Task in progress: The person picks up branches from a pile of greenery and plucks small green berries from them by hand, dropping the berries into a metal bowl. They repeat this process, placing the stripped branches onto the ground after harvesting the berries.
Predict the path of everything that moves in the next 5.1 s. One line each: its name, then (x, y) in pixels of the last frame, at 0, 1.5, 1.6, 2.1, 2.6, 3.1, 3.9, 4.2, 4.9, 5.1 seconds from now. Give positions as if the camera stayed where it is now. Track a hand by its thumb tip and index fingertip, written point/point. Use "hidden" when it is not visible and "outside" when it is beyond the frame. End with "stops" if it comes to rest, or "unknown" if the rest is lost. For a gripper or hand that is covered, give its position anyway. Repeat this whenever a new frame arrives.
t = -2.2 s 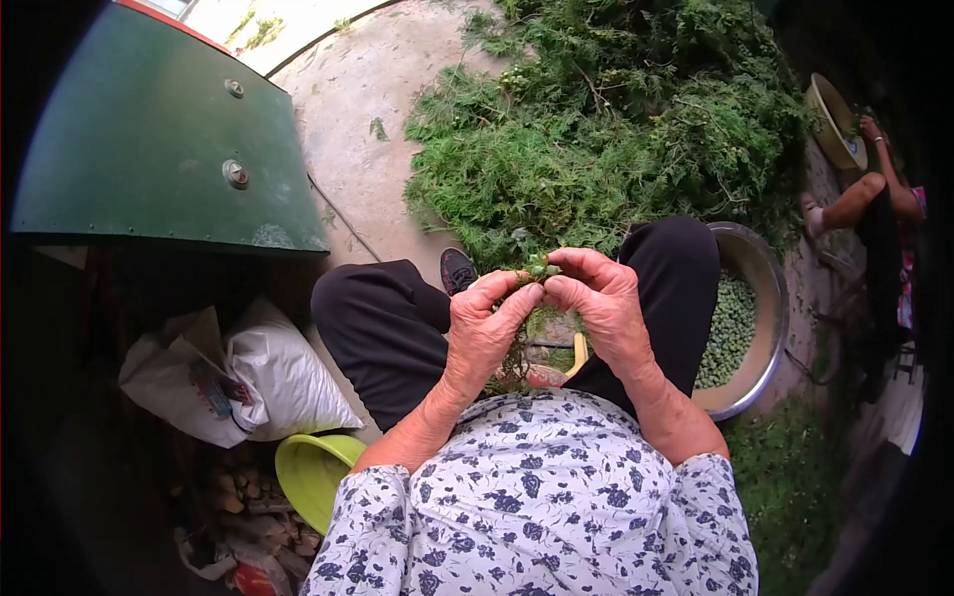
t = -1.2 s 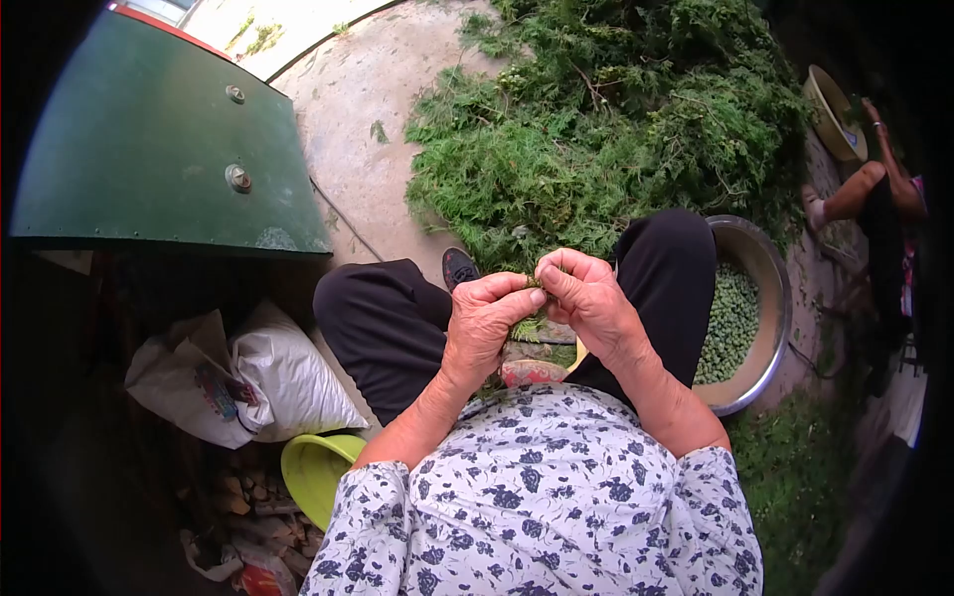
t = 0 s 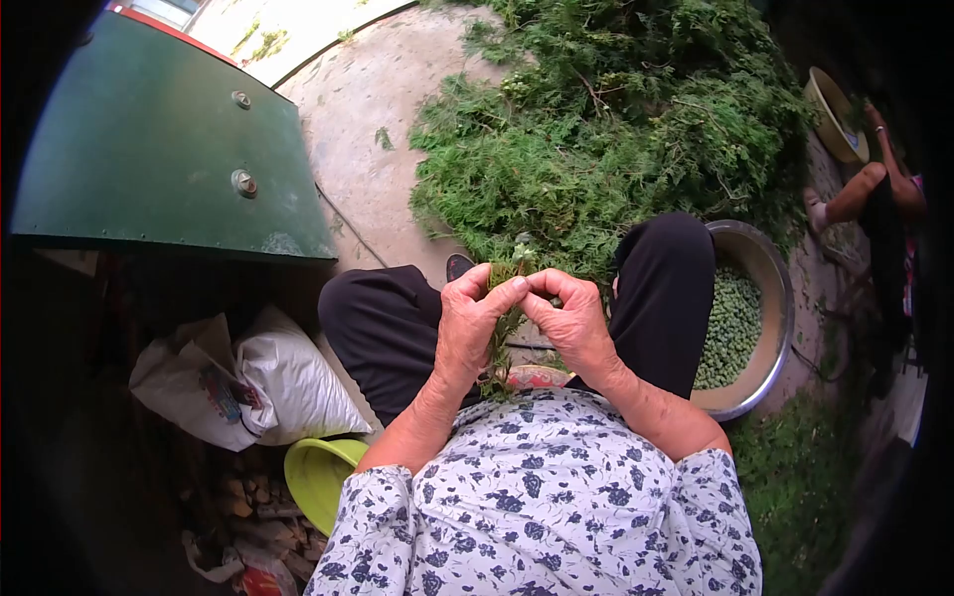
small green cypress sprig: (504, 316) (445, 296) (446, 293) (442, 249) (437, 207) (469, 109) hidden hidden hidden hidden
left hand: (518, 280)/(517, 281) (355, 232)/(379, 233) (345, 232)/(371, 236) (338, 214)/(387, 239) (308, 179)/(329, 165) (344, 112)/(353, 110) (345, 94)/(356, 92) (360, 86)/(372, 83) (373, 82)/(378, 80) (370, 82)/(376, 82)
right hand: (519, 296)/(519, 293) (754, 288)/(753, 272) (759, 303)/(759, 289) (533, 309)/(513, 317) (479, 221)/(480, 236) (503, 85)/(508, 96) (577, 209)/(570, 196) (572, 150)/(572, 142) (527, 253)/(523, 249) (516, 267)/(509, 263)

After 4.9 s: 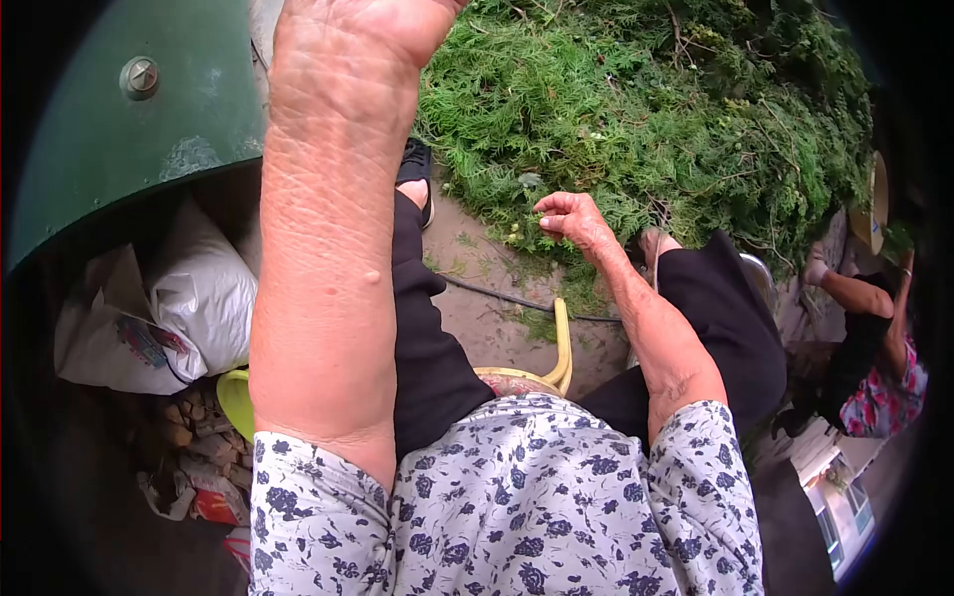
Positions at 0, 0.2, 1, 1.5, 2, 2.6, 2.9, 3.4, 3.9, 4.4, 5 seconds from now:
bushy cypress branch with berries: hidden hidden hidden hidden hidden hidden hidden (564, 116) (587, 124) (693, 84) (726, 50)
small pale leaf: (529, 180) (529, 180) (554, 157) (560, 196) hidden hidden hidden hidden hidden hidden hidden
left hand: outside outside outside outside outside outside outside outside outside outside (723, 135)/(667, 11)
right hand: (541, 221)/(536, 211) (521, 233)/(512, 222) (561, 147)/(557, 147) (561, 196)/(560, 193) unknown

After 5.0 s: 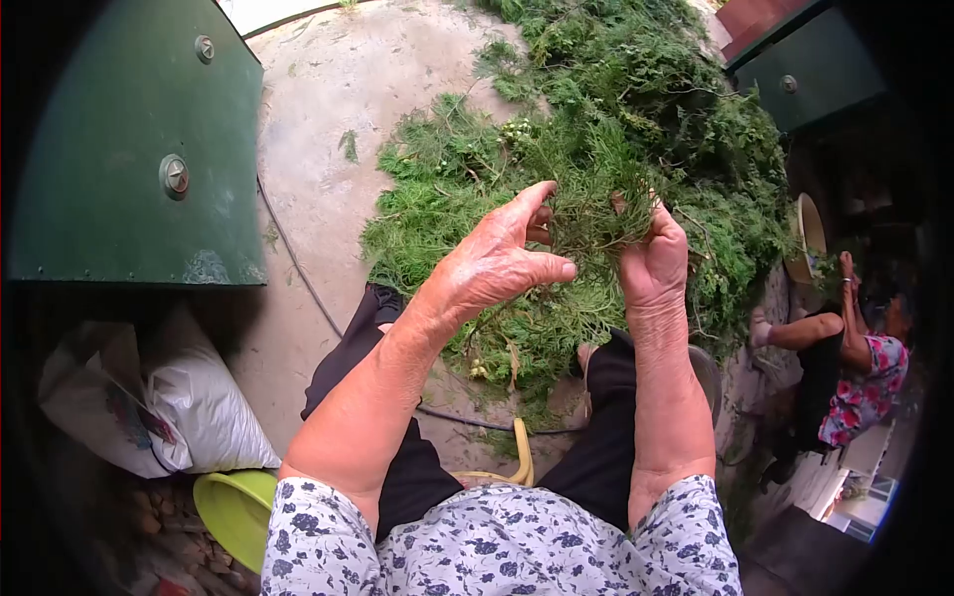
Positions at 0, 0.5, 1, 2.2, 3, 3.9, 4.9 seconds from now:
bushy cypress branch with berries: (596, 206) (557, 227) (521, 216) (541, 227) (549, 211) (538, 206) (538, 204)
left hand: (576, 273)/(553, 195) (586, 225)/(577, 194) (533, 194)/(528, 186) (534, 183)/(539, 189) (568, 229)/(574, 216) (545, 174)/(554, 189) (564, 215)/(563, 210)
right hand: (643, 200)/(629, 168) (591, 184)/(581, 170) (567, 212)/(569, 191) (560, 222)/(566, 205) (573, 209)/(568, 217) (563, 223)/(564, 205) (577, 227)/(578, 213)

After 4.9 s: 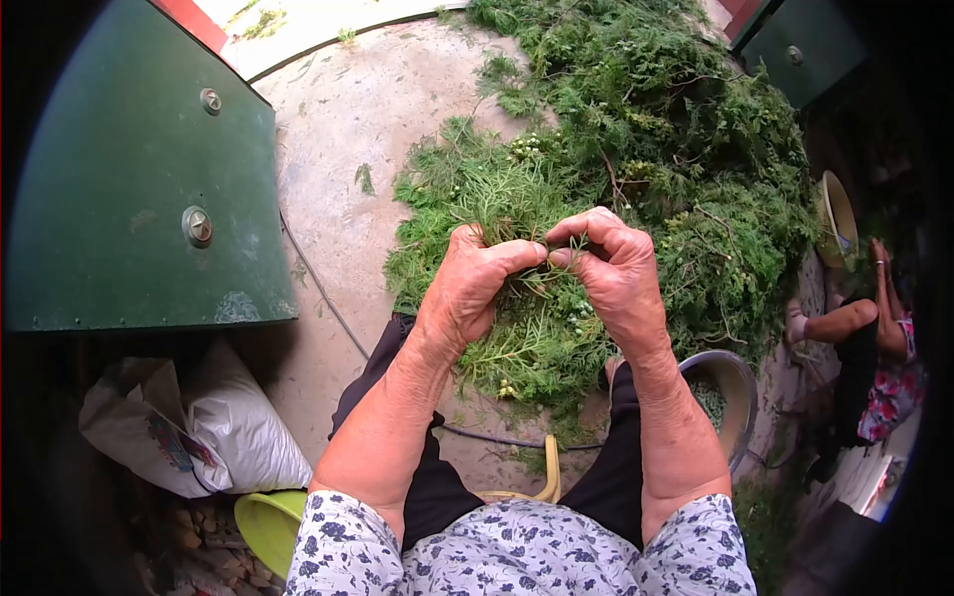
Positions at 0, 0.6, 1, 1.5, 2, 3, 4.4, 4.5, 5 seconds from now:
left hand: (540, 247)/(541, 241) (538, 246)/(543, 238) (500, 214)/(510, 220) (522, 231)/(532, 232) (551, 256)/(557, 253) (483, 205)/(506, 202) (479, 205)/(496, 204) (455, 207)/(471, 197) (475, 211)/(494, 204)
right hand: (559, 256)/(557, 243) (577, 234)/(571, 219) (544, 259)/(543, 245) (551, 249)/(552, 225) (561, 240)/(552, 236) (570, 245)/(577, 227) (648, 207)/(636, 192) (655, 208)/(642, 197) (553, 260)/(544, 234)

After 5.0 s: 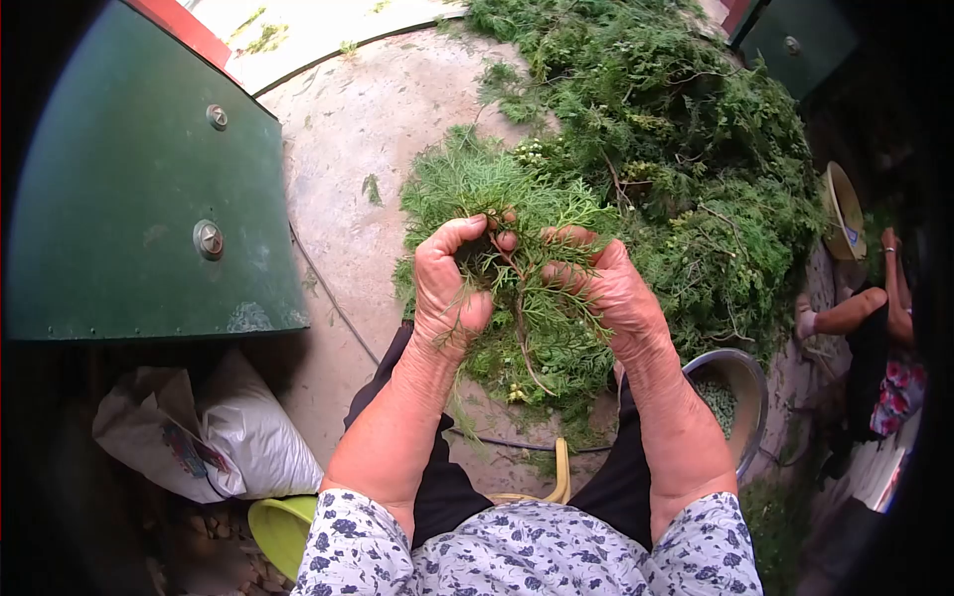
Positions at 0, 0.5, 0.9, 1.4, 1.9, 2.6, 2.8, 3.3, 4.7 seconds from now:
bushy cypress branch with berries: (514, 250) (521, 237) (526, 238) (531, 238) (519, 238) (522, 237) (503, 235) (446, 245) (452, 455)
left hand: (471, 220)/(489, 213) (559, 254)/(536, 220) (555, 279)/(555, 248) (524, 287)/(537, 272) (518, 266)/(528, 263) (535, 250)/(535, 234) (506, 226)/(522, 226) (416, 207)/(436, 222) (428, 443)/(451, 437)
right hand: (546, 265)/(538, 240) (564, 235)/(569, 223) (551, 250)/(553, 246) (561, 244)/(555, 250) (565, 250)/(562, 247) (570, 239)/(565, 237) (595, 223)/(587, 221) (737, 309)/(736, 301) (565, 457)/(556, 466)

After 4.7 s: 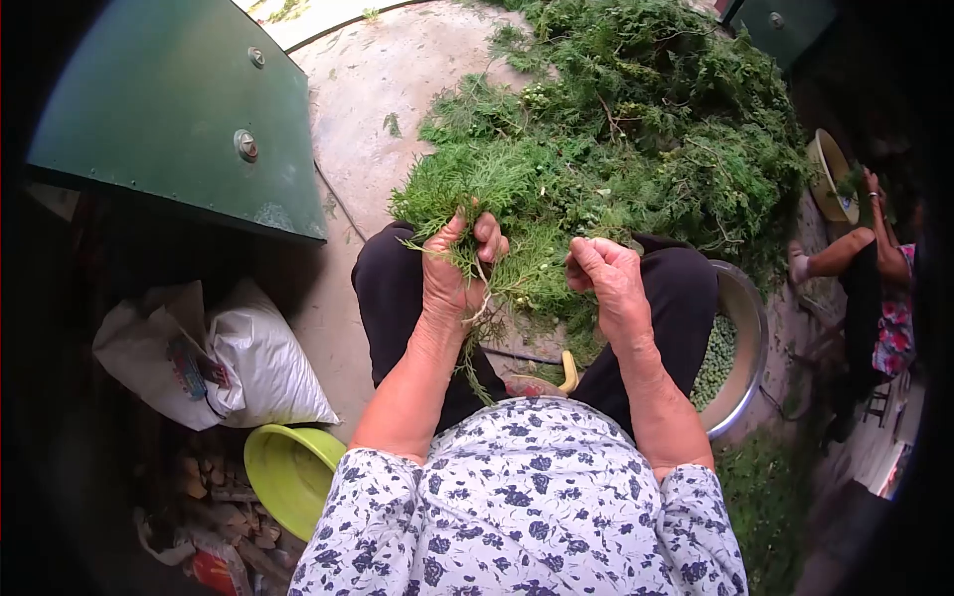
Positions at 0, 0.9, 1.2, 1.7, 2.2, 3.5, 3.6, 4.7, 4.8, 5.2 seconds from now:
bushy cypress branch with berries: (477, 223) (495, 241) (500, 238) (504, 239) (518, 241) (521, 250) (521, 249) (531, 261) stops
left hand: (457, 209)/(477, 202) (522, 246)/(518, 229) (530, 256)/(523, 236) (537, 259)/(531, 235) (539, 260)/(539, 245) (544, 270)/(541, 256) (543, 268)/(543, 256) (555, 279)/(547, 270) (556, 285)/(547, 273) (559, 286)/(548, 269)
right hand: (577, 241)/(570, 262) (538, 262)/(538, 263) (532, 270)/(536, 264) (547, 261)/(545, 249) (552, 260)/(558, 250) (553, 250)/(549, 248) (559, 246)/(555, 248) (572, 246)/(564, 255) (567, 248)/(563, 256) (574, 249)/(575, 247)

